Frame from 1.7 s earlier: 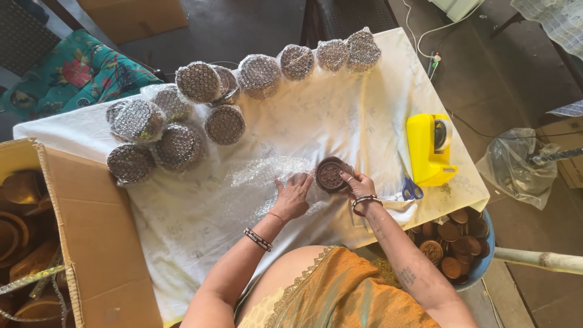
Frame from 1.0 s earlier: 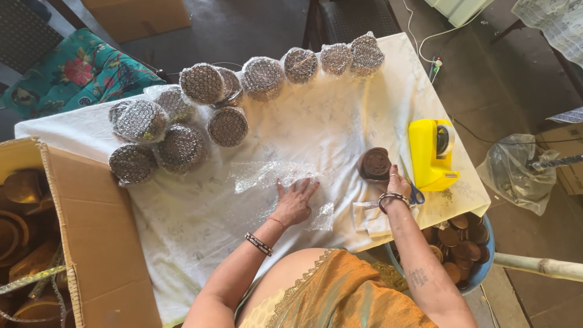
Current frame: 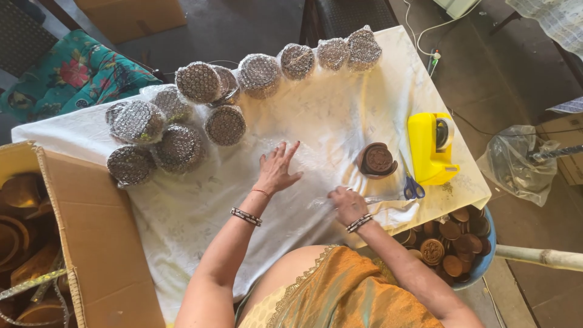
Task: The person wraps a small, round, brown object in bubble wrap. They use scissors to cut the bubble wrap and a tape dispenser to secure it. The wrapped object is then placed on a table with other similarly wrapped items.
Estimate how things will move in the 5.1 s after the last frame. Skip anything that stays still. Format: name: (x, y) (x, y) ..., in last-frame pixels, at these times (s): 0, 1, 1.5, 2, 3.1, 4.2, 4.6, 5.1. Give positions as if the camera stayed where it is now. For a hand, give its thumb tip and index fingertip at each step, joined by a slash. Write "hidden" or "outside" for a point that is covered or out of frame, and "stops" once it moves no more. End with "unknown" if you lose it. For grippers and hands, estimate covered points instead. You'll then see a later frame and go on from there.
round brown wooden coaster set: (376, 160) (376, 160) (376, 160) (376, 160) (376, 160) (376, 160) (363, 160) (358, 164)
clear bubble wrap sheet: (296, 176) (296, 180) (307, 178) (315, 192) (306, 190) (298, 187) (298, 183) (297, 181)
left hand: (302, 174)/(298, 141) (322, 240)/(330, 214) (323, 215)/(323, 186) (321, 215)/(319, 191) (310, 203)/(325, 176) (318, 198)/(317, 173) (335, 211)/(336, 180) (330, 215)/(333, 171)
right hand: (339, 200)/(331, 197) (316, 180)/(323, 148) (329, 167)/(334, 149) (376, 161)/(379, 157) (370, 160)/(373, 163) (319, 218)/(314, 179) (376, 164)/(380, 163) (368, 168)/(371, 167)

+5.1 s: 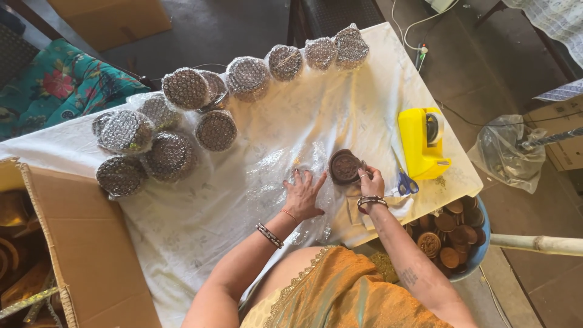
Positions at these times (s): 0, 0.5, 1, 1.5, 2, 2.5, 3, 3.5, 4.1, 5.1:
round brown wooden coaster set: (345, 168) (349, 163) (296, 178) (326, 164) (314, 167) (310, 175) (305, 182) (310, 177) (308, 178) (320, 170)
clear bubble wrap sheet: (290, 184) (290, 185) (288, 188) (296, 179) (298, 180) (302, 182) (302, 182) (302, 182) (303, 181) (304, 176)
left hand: (324, 217)/(325, 172) (325, 215)/(323, 170) (315, 213)/(317, 210) (298, 200)/(292, 177) (294, 204)/(289, 174) (293, 171)/(308, 173) (301, 185)/(301, 183) (297, 187)/(285, 174) (308, 225)/(315, 216) (313, 193)/(315, 187)
right hand: (360, 168)/(363, 167) (366, 161)/(362, 165) (313, 170)/(310, 169) (340, 161)/(343, 157) (320, 169)/(332, 148) (313, 184)/(323, 162) (308, 200)/(311, 182) (309, 196)/(305, 177) (305, 196)/(298, 175) (323, 197)/(320, 168)

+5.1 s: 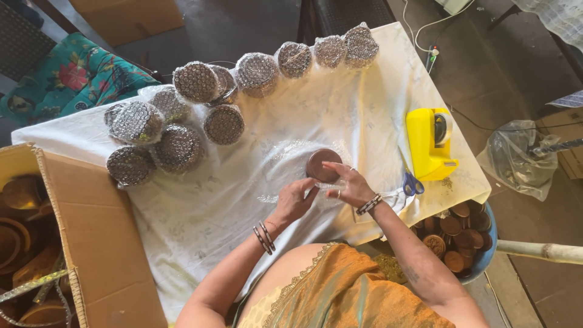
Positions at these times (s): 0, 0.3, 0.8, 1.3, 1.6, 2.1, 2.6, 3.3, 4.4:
left hand: (316, 188)/(319, 183) (309, 171)/(313, 174) (304, 158)/(311, 163) (312, 171)/(311, 172) (281, 152)/(285, 130) (304, 128)/(301, 125) (331, 152)/(326, 154) (327, 176)/(329, 170) (326, 177)/(332, 170)
right hand: (326, 193)/(324, 164) (326, 206)/(328, 166) (341, 160)/(342, 161) (320, 177)/(320, 168) (322, 179)/(312, 165) (321, 183)/(314, 168) (322, 182)/(315, 168) (361, 146)/(361, 145) (342, 154)/(339, 151)

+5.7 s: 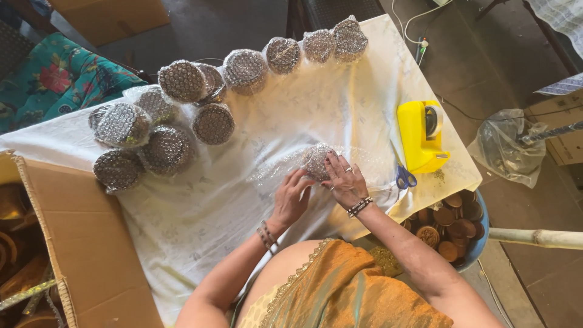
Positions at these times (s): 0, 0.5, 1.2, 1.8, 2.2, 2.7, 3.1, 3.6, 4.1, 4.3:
clear bubble wrap sheet: (312, 165) (316, 167) (318, 164) (327, 160) (331, 162) (329, 165) (331, 160) (330, 158) (332, 160) (335, 160)
left hand: (311, 188)/(313, 184) (282, 186)/(286, 185) (278, 167)/(274, 167) (340, 166)/(338, 157) (346, 178)/(341, 161) (317, 192)/(298, 173) (334, 168)/(332, 166) (333, 174)/(331, 160) stops
right hand: (323, 183)/(326, 160) (323, 186)/(326, 159) (331, 187)/(329, 159) (334, 182)/(328, 160) (359, 167)/(350, 150) (350, 174)/(337, 161) (351, 174)/(338, 163) (344, 175)/(334, 160) (366, 162)/(377, 144) (373, 173)/(386, 157)

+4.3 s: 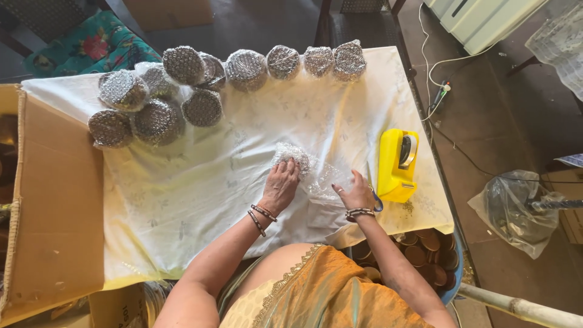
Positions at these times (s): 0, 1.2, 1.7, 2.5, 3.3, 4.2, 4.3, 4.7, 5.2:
clear bubble wrap sheet: (299, 164) (289, 157) (289, 156) (294, 152) (294, 162) stops
left hand: (294, 178)/(295, 162) (289, 172)/(292, 164) (288, 167)/(288, 162) (291, 162)/(291, 160) (292, 164)/(290, 161) stops
right hand: (333, 185)/(351, 174) (297, 171)/(291, 160) (300, 173)/(294, 161) (296, 172)/(293, 167) (295, 182)/(299, 156) (315, 148)/(320, 141) (310, 148)/(315, 141) (303, 152)/(302, 150) (290, 174)/(295, 155)

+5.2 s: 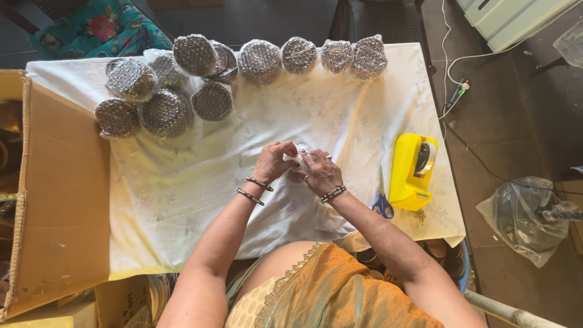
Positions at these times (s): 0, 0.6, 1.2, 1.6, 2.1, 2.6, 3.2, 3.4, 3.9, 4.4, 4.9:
round brown wooden coaster set: (301, 164) (296, 162) (279, 153) (274, 151) stops
clear bubble wrap sheet: (302, 159) (296, 158) (279, 150) (274, 147) stops
left hand: (298, 165)/(293, 155) (294, 162)/(292, 146) (278, 155)/(268, 141) (271, 154)/(265, 143) (261, 150)/(263, 146) (263, 145)/(264, 143) (266, 140)/(259, 125) (274, 137)/(272, 131) (274, 145)/(271, 145) (269, 151)/(270, 148) (268, 156)/(272, 148)
right hand: (296, 173)/(303, 154) (299, 174)/(301, 152) (284, 162)/(288, 140) (281, 160)/(283, 133) (281, 159)/(280, 148) (278, 154)/(280, 153) (274, 162)/(275, 148) (275, 162)/(277, 148) (275, 160)/(282, 147) (280, 158)/(277, 143) (277, 160)/(277, 141)

